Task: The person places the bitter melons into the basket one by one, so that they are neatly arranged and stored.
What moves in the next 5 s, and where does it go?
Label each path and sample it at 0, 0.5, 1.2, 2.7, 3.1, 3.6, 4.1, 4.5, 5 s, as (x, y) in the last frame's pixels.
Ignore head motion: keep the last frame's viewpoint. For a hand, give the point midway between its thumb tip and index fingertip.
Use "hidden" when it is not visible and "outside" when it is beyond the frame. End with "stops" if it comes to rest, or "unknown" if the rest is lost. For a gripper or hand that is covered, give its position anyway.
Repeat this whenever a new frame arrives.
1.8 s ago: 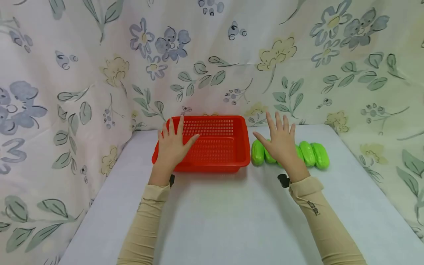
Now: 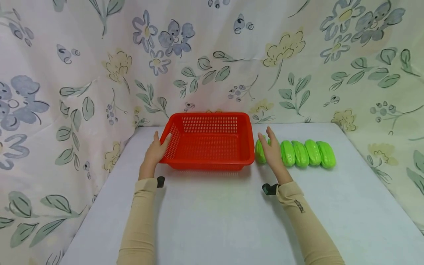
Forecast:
green bitter melon: (260, 152) (260, 152) (260, 147) (262, 145) (263, 143) (264, 139) (264, 131) (261, 125) (250, 121)
right hand: (265, 130) (263, 133) (260, 137) (262, 140) (264, 137) (267, 131) (266, 123) (263, 118) (251, 113)

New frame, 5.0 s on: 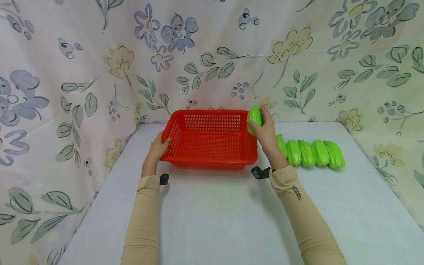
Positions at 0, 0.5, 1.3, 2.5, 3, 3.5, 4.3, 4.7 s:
green bitter melon: (254, 120) (243, 120) (226, 121) (197, 124) (188, 127) (179, 131) (177, 142) (180, 144)
right hand: (255, 112) (244, 111) (226, 114) (195, 117) (185, 118) (177, 123) (173, 133) (176, 136)

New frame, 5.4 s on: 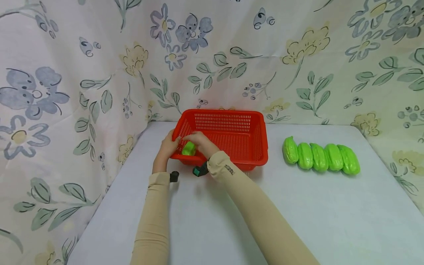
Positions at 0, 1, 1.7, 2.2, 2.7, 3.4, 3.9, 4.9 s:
right hand: (187, 136) (193, 129) (216, 125) (233, 126) (247, 125) (265, 120) (282, 124) unknown

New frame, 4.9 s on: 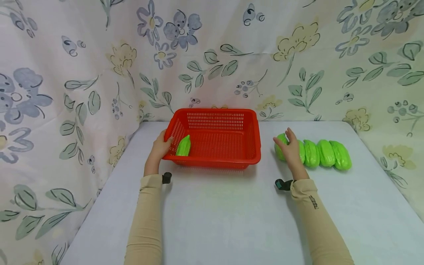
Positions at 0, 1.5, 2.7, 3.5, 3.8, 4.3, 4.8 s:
green bitter melon: (282, 147) (277, 139) (269, 124) (254, 117) (247, 117) (234, 117) (222, 118)

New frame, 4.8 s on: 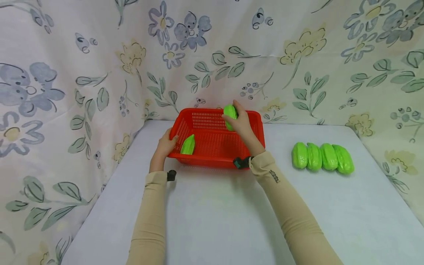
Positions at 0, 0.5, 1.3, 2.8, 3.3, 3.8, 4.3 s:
green bitter melon: (230, 118) (219, 120) (204, 128) (201, 141) (201, 147) stops
right hand: (228, 107) (216, 110) (200, 119) (191, 141) (190, 140) (189, 134) (192, 136)

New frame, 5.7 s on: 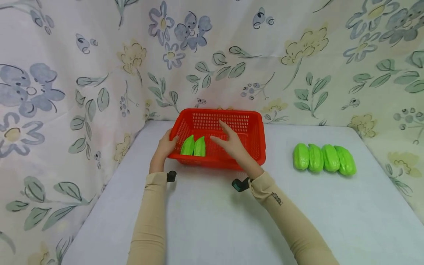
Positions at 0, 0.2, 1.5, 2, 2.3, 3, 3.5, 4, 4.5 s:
green bitter melon: (301, 157) (301, 157) (301, 157) (301, 157) (301, 157) (294, 154) (295, 152) (293, 145) (288, 138)
right hand: (215, 128) (222, 127) (286, 131) (304, 138) (302, 141) (297, 145) (298, 145) (296, 139) (292, 131)

